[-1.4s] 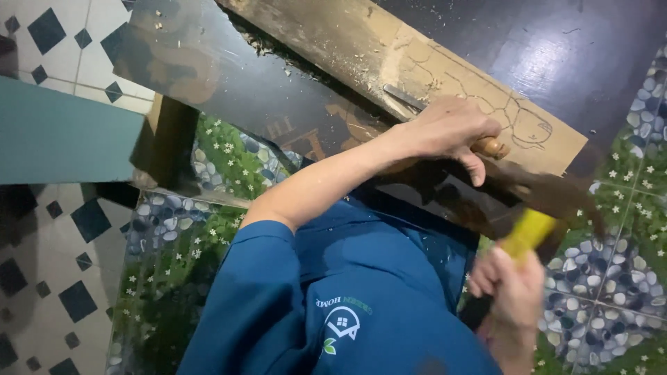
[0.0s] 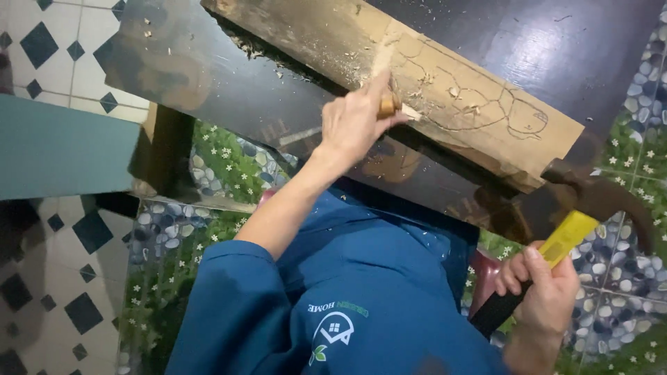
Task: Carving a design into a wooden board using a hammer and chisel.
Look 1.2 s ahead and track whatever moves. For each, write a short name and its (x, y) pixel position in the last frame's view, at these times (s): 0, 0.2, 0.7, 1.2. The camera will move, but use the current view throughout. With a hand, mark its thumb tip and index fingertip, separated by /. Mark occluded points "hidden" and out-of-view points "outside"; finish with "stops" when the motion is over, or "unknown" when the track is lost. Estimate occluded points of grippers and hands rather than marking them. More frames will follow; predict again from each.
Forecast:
chisel with wooden handle: (344, 121) (352, 129) (344, 117) (386, 159)
left hand: (408, 117)/(394, 87) (397, 122)/(391, 118) (383, 114)/(377, 76) (414, 168)/(448, 128)

